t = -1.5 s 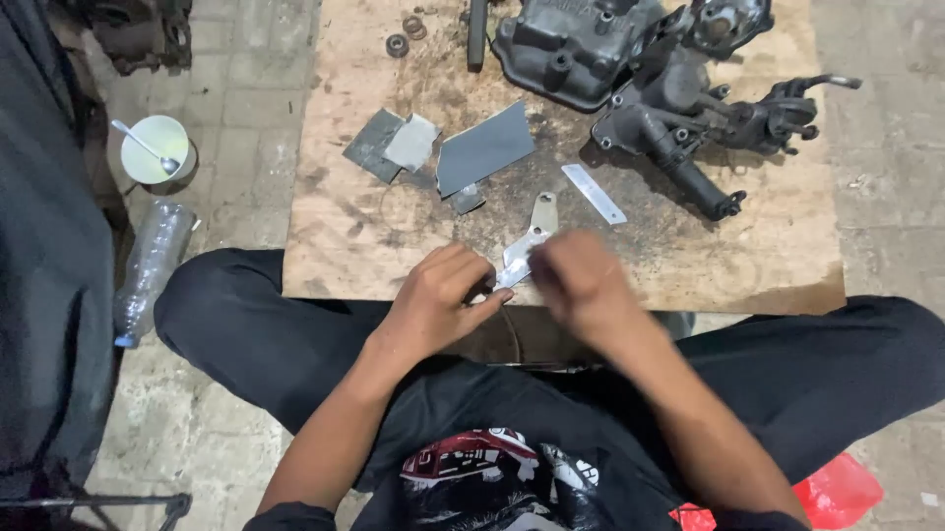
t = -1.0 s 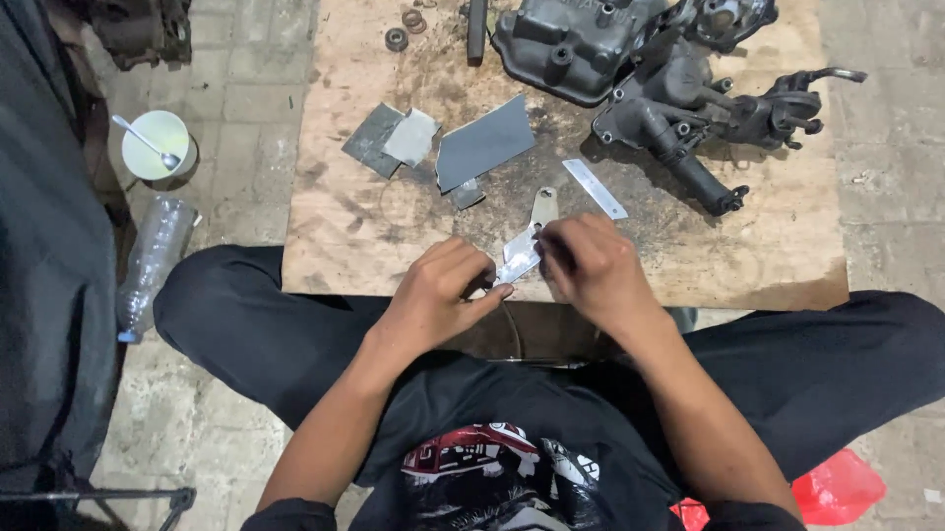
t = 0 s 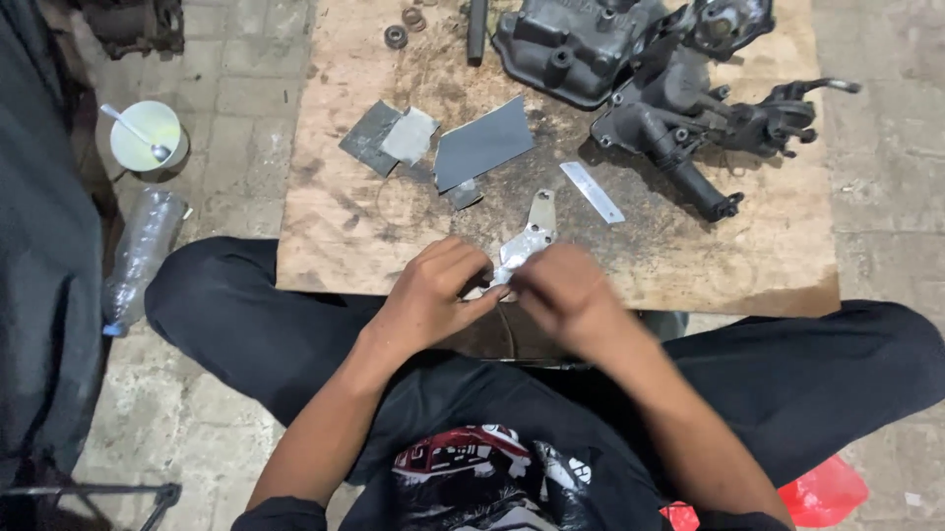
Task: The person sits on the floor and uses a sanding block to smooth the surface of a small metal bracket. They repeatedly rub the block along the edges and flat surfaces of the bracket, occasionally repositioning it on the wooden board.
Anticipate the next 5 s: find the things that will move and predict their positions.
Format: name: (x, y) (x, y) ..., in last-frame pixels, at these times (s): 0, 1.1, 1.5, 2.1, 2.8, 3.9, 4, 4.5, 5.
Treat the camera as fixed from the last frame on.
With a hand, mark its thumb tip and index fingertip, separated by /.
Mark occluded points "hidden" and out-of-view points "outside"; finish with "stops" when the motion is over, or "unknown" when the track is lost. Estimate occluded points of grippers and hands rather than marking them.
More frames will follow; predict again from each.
small dark sanding block: hidden hidden (532, 245) hidden hidden (559, 238) (605, 217) (624, 218) (607, 224)
left hand: (502, 288)/(487, 280) (492, 293)/(477, 282) (493, 291)/(478, 285) (496, 292)/(480, 284) (492, 295)/(480, 285) (498, 293)/(490, 264) (511, 294)/(504, 249) (522, 290)/(516, 240) (533, 302)/(531, 251)
right hand: (513, 286)/(510, 276) (496, 290)/(490, 286) (533, 248)/(532, 231) (519, 257)/(515, 257) (522, 251)/(525, 255) (557, 249)/(555, 237) (607, 223)/(605, 212) (622, 219)/(621, 217) (604, 225)/(602, 218)

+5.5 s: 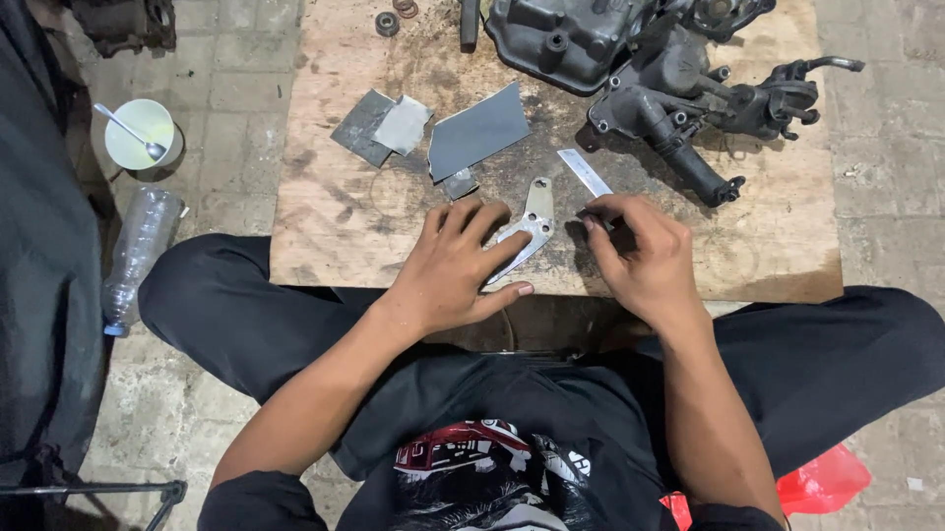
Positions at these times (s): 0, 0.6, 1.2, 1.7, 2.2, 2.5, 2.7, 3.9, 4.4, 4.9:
small dark sanding block: (594, 218) (593, 215) (592, 212) (593, 212) (593, 212) (596, 215) (599, 215) (586, 219) (549, 241) (549, 240)
left hand: (529, 285)/(522, 237) (527, 289)/(512, 254) (532, 288)/(523, 238) (513, 271)/(495, 241) (511, 269)/(509, 236) (514, 269)/(515, 236) (516, 267)/(518, 240) (515, 267)/(507, 248) (531, 309)/(525, 243) (531, 302)/(520, 249)
right hand: (593, 220)/(588, 209) (591, 224)/(587, 206) (592, 224)/(593, 201) (593, 227)/(593, 199) (589, 225)/(591, 199) (589, 225)/(592, 201) (593, 225)/(598, 202) (579, 229)/(582, 203) (548, 242)/(545, 235) (547, 241)/(540, 231)

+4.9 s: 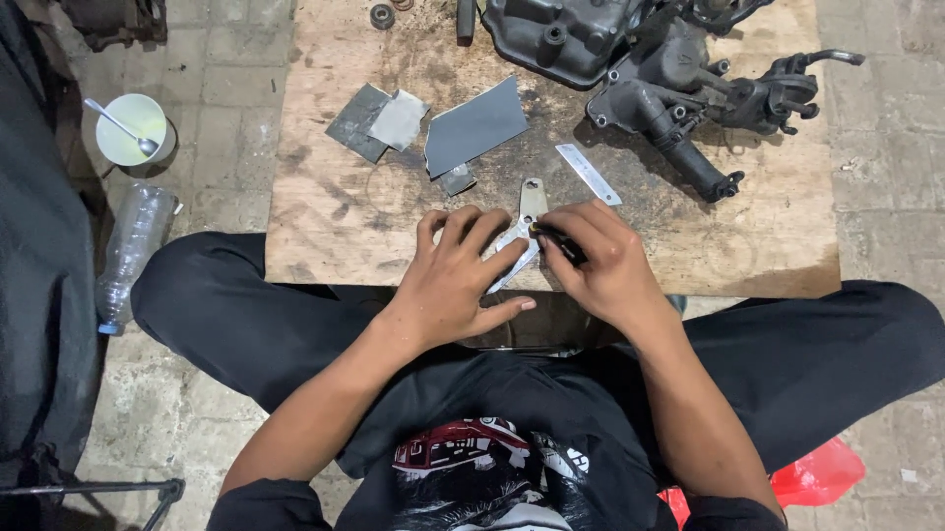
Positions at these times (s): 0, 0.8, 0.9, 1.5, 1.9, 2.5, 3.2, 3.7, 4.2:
small dark sanding block: (549, 236) (540, 236) (536, 240) (535, 247) (534, 252) (537, 252) hidden hidden hidden
left hand: (532, 298)/(520, 245) (515, 294)/(505, 256) (512, 291)/(503, 261) (505, 284)/(488, 273) (509, 288)/(489, 275) (508, 289)/(484, 279) stops
right hand: (548, 237)/(541, 226) (545, 236)/(543, 227) (540, 241)/(536, 230) (527, 271)/(516, 263) (549, 255)/(532, 236) (543, 265)/(523, 243) (534, 298)/(504, 280) (532, 300)/(497, 283) (538, 265)/(517, 243)

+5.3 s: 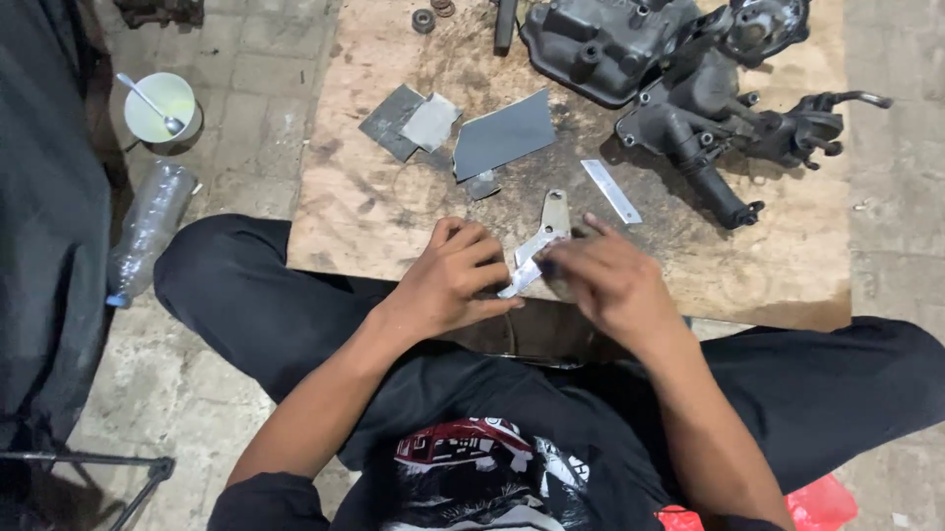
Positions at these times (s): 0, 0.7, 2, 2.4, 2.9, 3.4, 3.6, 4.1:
small dark sanding block: (549, 263) (610, 227) hidden (553, 257) (554, 257) (555, 256) (556, 256) hidden
right hand: (571, 270)/(549, 253) (617, 230)/(604, 219) (544, 309)/(511, 290) (570, 260)/(546, 248) (546, 311)/(513, 289) (531, 319)/(512, 286) (564, 264)/(547, 256) (559, 288)/(535, 264)

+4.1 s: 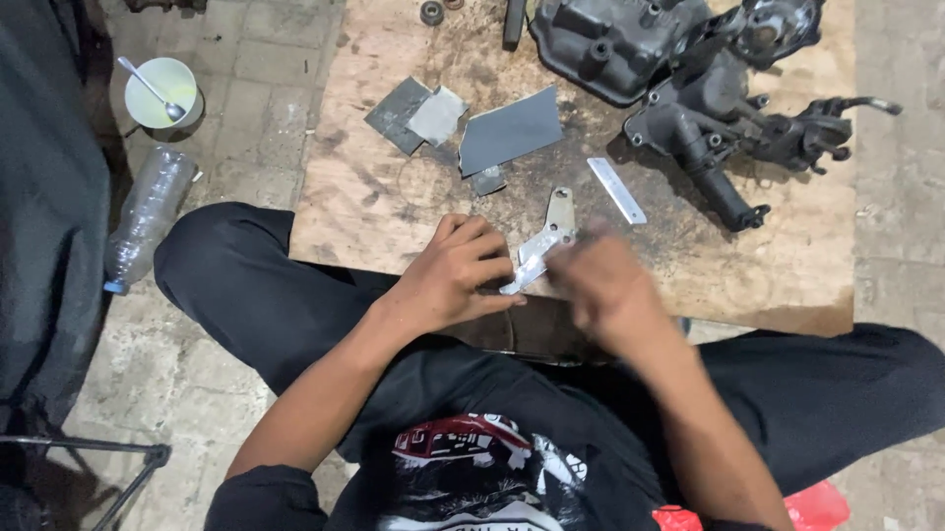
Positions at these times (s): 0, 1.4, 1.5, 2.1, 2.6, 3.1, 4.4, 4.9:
right hand: (566, 284)/(542, 259) (515, 303)/(504, 291) (558, 271)/(544, 251) (548, 261)/(535, 246) (520, 289)/(510, 272) (548, 273)/(531, 252) (535, 287)/(519, 262) (546, 245)/(537, 235)

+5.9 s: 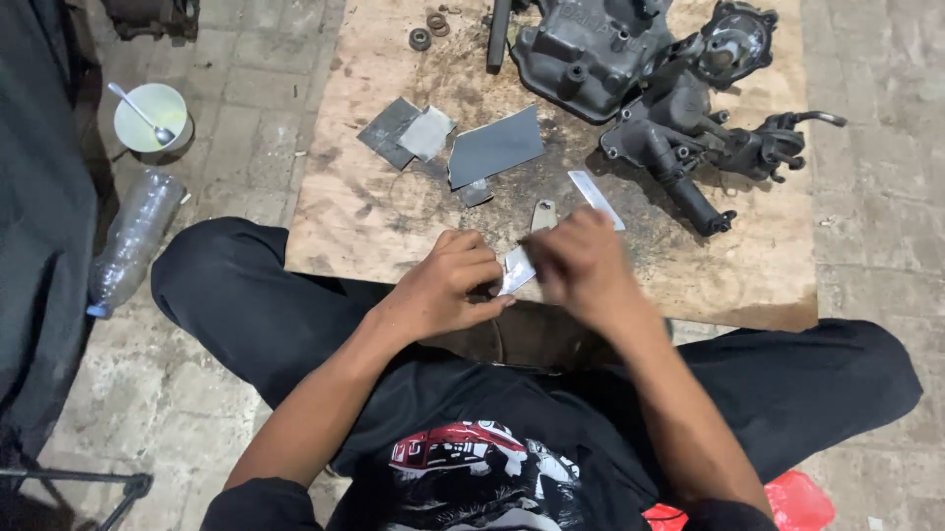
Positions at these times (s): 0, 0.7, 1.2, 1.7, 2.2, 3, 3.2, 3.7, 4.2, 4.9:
small silver metal bracket: (520, 263) (512, 269) (513, 265) (544, 253) (536, 251) (537, 250) (542, 255) (542, 259) (530, 263) (531, 266)
small dark sanding block: (532, 249) (522, 250) (516, 250) (624, 223) (591, 233) (579, 244) (566, 246) (566, 248) (537, 261) (547, 248)
left hand: (509, 299)/(487, 294) (507, 301)/(488, 292) (509, 300)/(492, 286) (508, 289)/(511, 270) (501, 270)/(511, 242) (498, 278)/(518, 236) (513, 286)/(525, 247) (517, 288)/(509, 278) (511, 292)/(507, 279) (508, 295)/(512, 280)
right hand: (537, 257)/(534, 251) (521, 262)/(514, 249) (518, 264)/(515, 247) (617, 231)/(639, 191) (590, 251)/(590, 241) (582, 252)/(584, 247) (573, 249)/(578, 245) (568, 257)/(565, 247) (543, 269)/(531, 260) (548, 264)/(539, 236)

